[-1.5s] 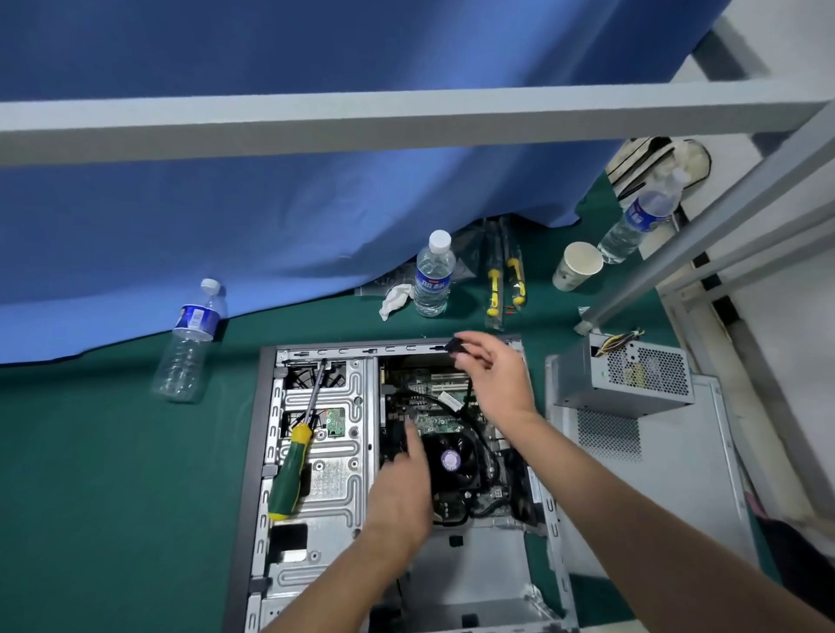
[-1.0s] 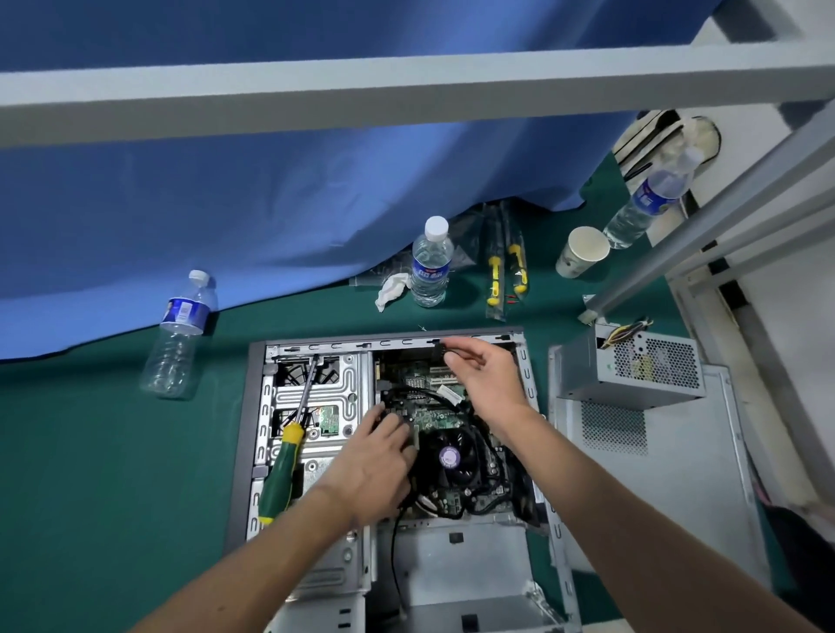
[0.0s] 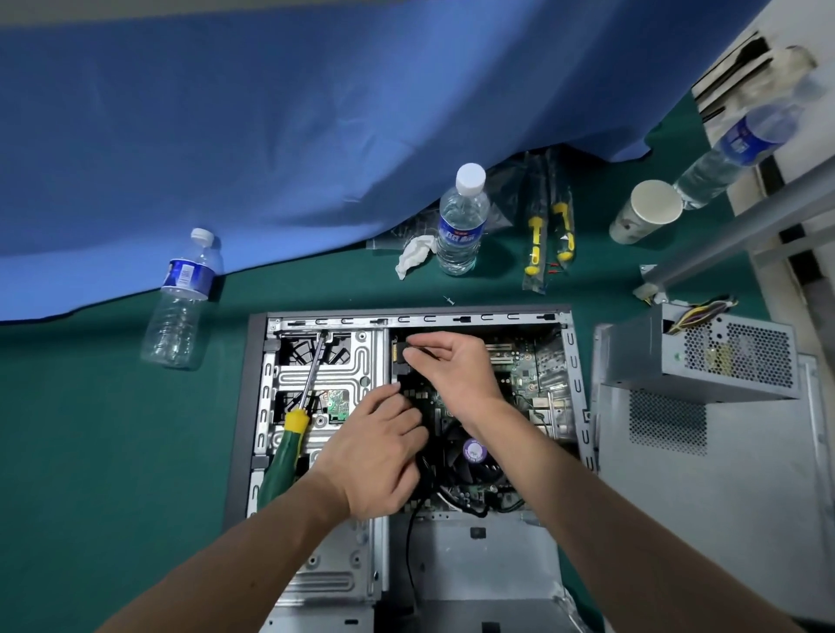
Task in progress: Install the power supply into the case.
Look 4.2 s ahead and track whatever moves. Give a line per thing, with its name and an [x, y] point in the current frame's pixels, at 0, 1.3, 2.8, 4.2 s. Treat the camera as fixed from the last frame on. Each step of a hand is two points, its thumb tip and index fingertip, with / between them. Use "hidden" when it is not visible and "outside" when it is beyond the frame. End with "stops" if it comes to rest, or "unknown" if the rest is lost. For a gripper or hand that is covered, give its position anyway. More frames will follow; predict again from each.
black drive cable with flat connector: [431, 363] [426, 355] [421, 354] [448, 376]
right hand: [405, 351]/[404, 342] [404, 349]/[403, 341] [400, 352]/[405, 360] [560, 425]/[583, 372]

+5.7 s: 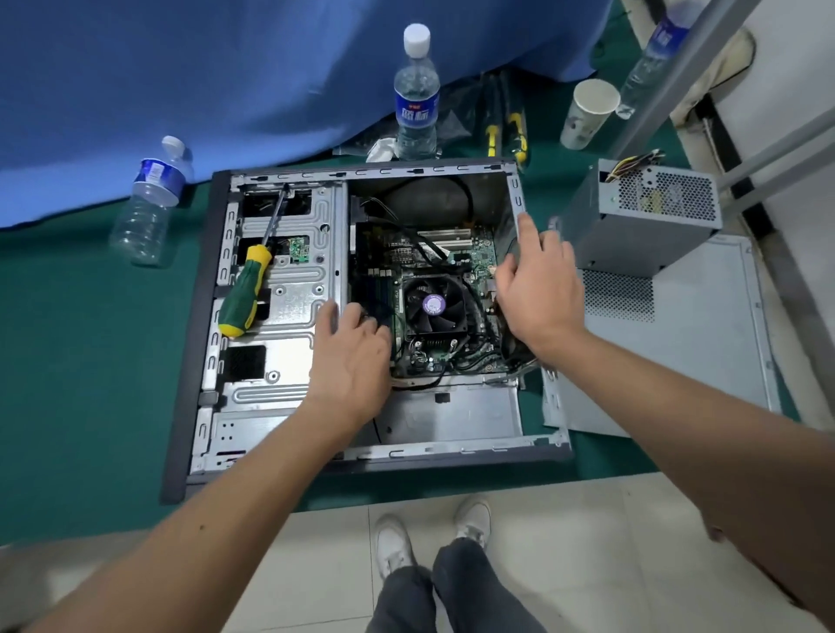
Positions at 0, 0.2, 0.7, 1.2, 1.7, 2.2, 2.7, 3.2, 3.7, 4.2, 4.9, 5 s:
black cable with white wire section: [417, 385] [408, 382] [414, 366] [394, 356] [398, 368] [385, 366] [388, 355] [392, 343] [383, 335] stops
left hand: [378, 352]/[379, 346] [378, 349]/[386, 316] [399, 321]/[397, 288] [381, 317]/[380, 280] [336, 285]/[339, 267] [318, 282]/[326, 255] [319, 281]/[325, 251] [318, 280]/[324, 252] [321, 279]/[327, 251] [322, 281]/[327, 252] [325, 277]/[339, 250] [322, 280]/[337, 252]
right hand: [513, 252]/[527, 211] [514, 254]/[528, 211] [514, 254]/[529, 213] [431, 304]/[423, 263] [380, 330]/[383, 326] [380, 328]/[376, 336] [352, 357]/[341, 360] [392, 297]/[378, 306] [390, 287]/[376, 301] stops

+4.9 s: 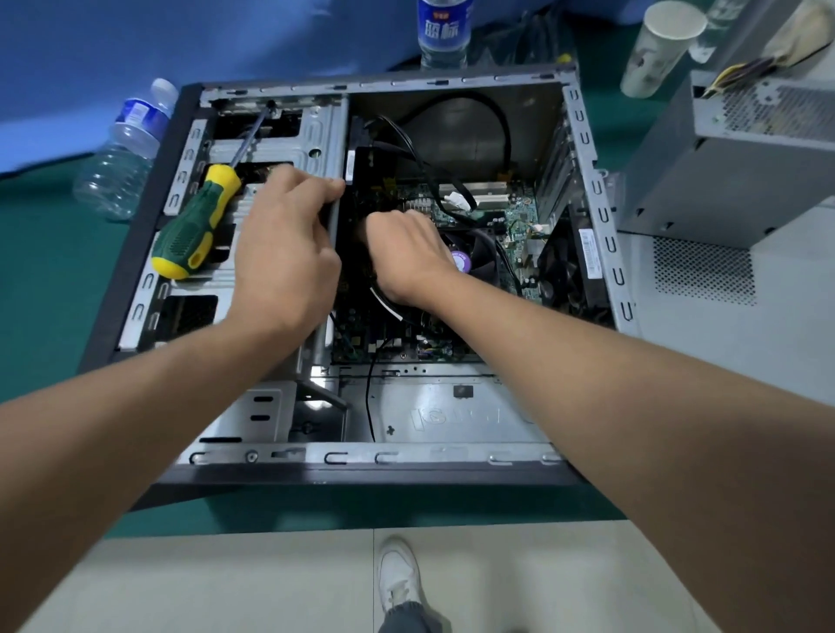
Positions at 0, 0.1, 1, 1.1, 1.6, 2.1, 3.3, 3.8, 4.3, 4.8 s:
black cable with white wire section: [385, 304] [387, 305] [387, 315] [385, 312] [385, 308] [386, 316] [387, 301] [385, 317] [380, 329] [382, 338]
left hand: [307, 208]/[329, 177] [303, 212]/[328, 180] [296, 208]/[318, 157] [298, 205]/[317, 166] [313, 194]/[316, 181] [310, 195]/[320, 180] [312, 185]/[322, 161] [313, 188]/[323, 164] [311, 194]/[324, 169] [308, 196]/[321, 170]
right hand: [392, 241]/[378, 249] [394, 242]/[379, 250] [382, 254]/[366, 261] [389, 250]/[370, 255] [388, 247]/[371, 252] [392, 249]/[371, 257] [389, 244]/[367, 246] [375, 249]/[361, 261] [353, 260]/[349, 266] [347, 271]/[348, 276]

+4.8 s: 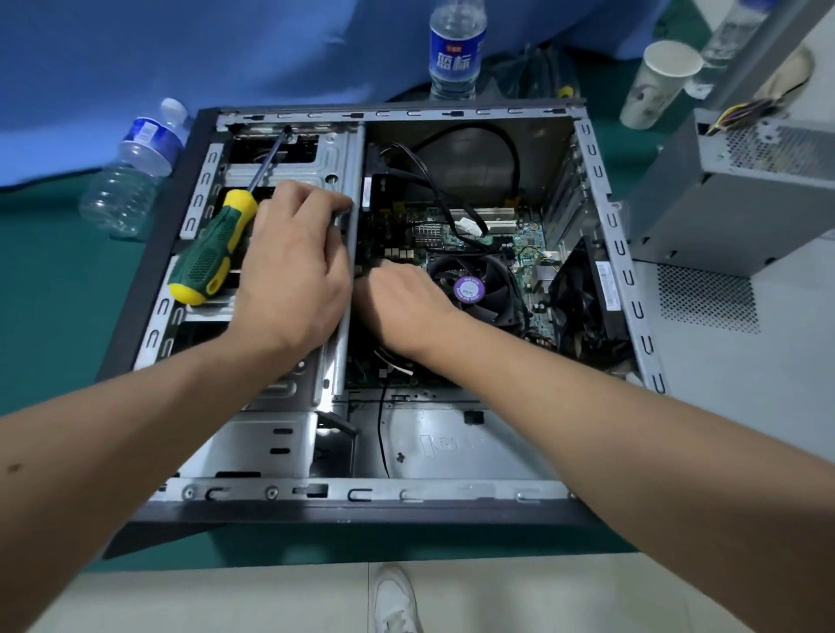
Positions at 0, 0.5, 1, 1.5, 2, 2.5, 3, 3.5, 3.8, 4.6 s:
black drive cable with flat connector: [431, 181] [431, 181] [431, 181] [431, 181] [431, 181] [431, 181] [415, 165] [403, 157] [422, 172] [428, 179]
black cable with white wire section: [394, 364] [398, 362] [415, 359] hidden hidden hidden [417, 353] stops
left hand: [324, 223]/[337, 196] [327, 224]/[339, 198] [329, 229]/[340, 201] [329, 224]/[340, 196] [326, 230]/[339, 199] [330, 241]/[342, 208] [330, 248]/[348, 210] [328, 247]/[346, 209] [331, 239]/[345, 209] [349, 228]/[347, 214]
right hand: [358, 295]/[357, 300] [370, 298]/[364, 300] [361, 300]/[368, 306] [351, 294]/[351, 296] [354, 295]/[355, 297] [383, 291]/[385, 297] [374, 154]/[388, 173] [380, 169]/[392, 187] [405, 191]/[421, 190] [540, 238]/[538, 217]

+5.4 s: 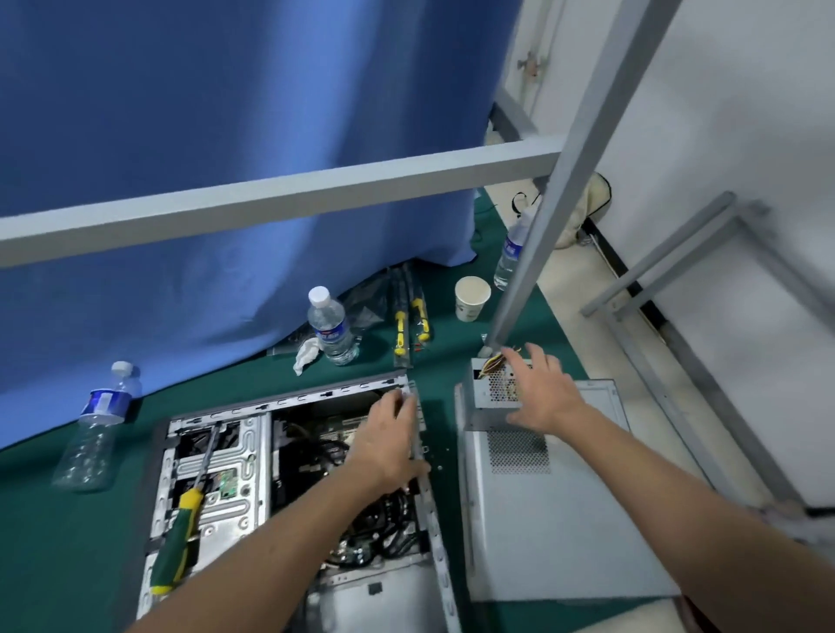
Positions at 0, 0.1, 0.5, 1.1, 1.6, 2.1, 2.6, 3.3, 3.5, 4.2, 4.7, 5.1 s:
gray metal power supply with wires: [511, 394] [511, 394] [512, 391] [520, 376] [476, 356] [311, 341] [246, 286] [409, 449] [468, 504] [558, 575] outside outside
left hand: [429, 460]/[410, 385] [437, 462]/[424, 374] [427, 448]/[427, 388] [436, 445]/[437, 393] [439, 404]/[408, 372] [219, 528]/[316, 342] outside [416, 540]/[288, 256] [485, 599]/[433, 320] outside/[329, 418] outside/[287, 530] outside/[156, 560]
right hand: [504, 422]/[504, 346] [511, 421]/[502, 337] [506, 421]/[487, 352] [504, 408]/[499, 333] [484, 382]/[531, 265] [388, 414]/[425, 282] [383, 414]/[412, 295] [466, 579]/[547, 101] [532, 584]/[413, 302] outside/[823, 478] outside/[689, 295] outside/[412, 510]

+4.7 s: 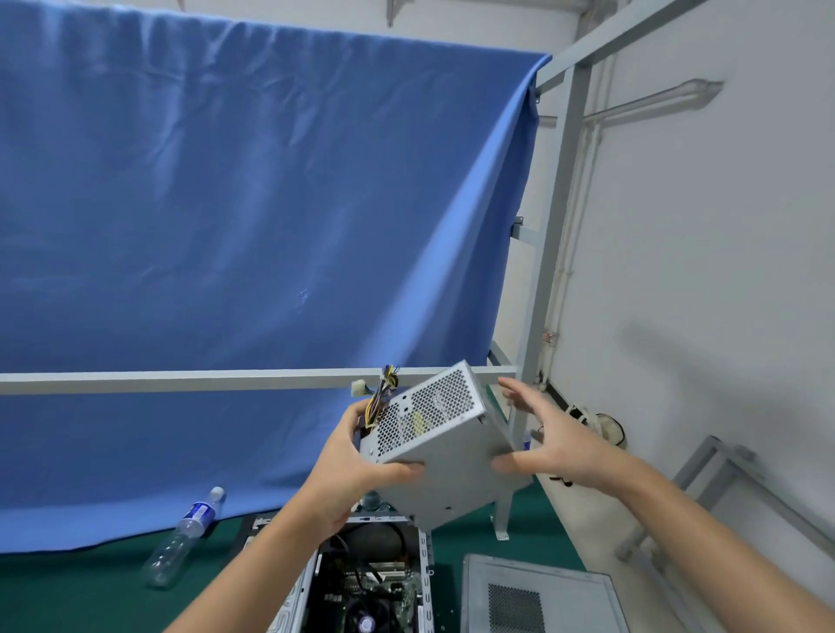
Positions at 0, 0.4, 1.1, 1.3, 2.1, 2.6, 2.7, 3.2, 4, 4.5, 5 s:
gray metal power supply with wires: [444, 444] [400, 450] [347, 489] [341, 519] [344, 574] [361, 572] [367, 572] [396, 553] [391, 554] [377, 575] [348, 611]
left hand: [419, 479]/[396, 410] [358, 436]/[368, 413] [291, 412]/[303, 413] [287, 426]/[302, 424] [293, 465]/[285, 481] [324, 542]/[341, 519] [335, 559]/[351, 521] [392, 605]/[397, 521] [331, 544]/[319, 528] [330, 541]/[338, 533] [320, 566]/[317, 568]
right hand: [482, 469]/[488, 377] [415, 481]/[424, 396] [347, 527]/[369, 439] [343, 553]/[368, 471] [332, 588]/[381, 507] [346, 600]/[387, 500] [350, 607]/[382, 503] [379, 596]/[393, 498] [396, 589]/[385, 514] [375, 605]/[378, 519] outside/[342, 550]

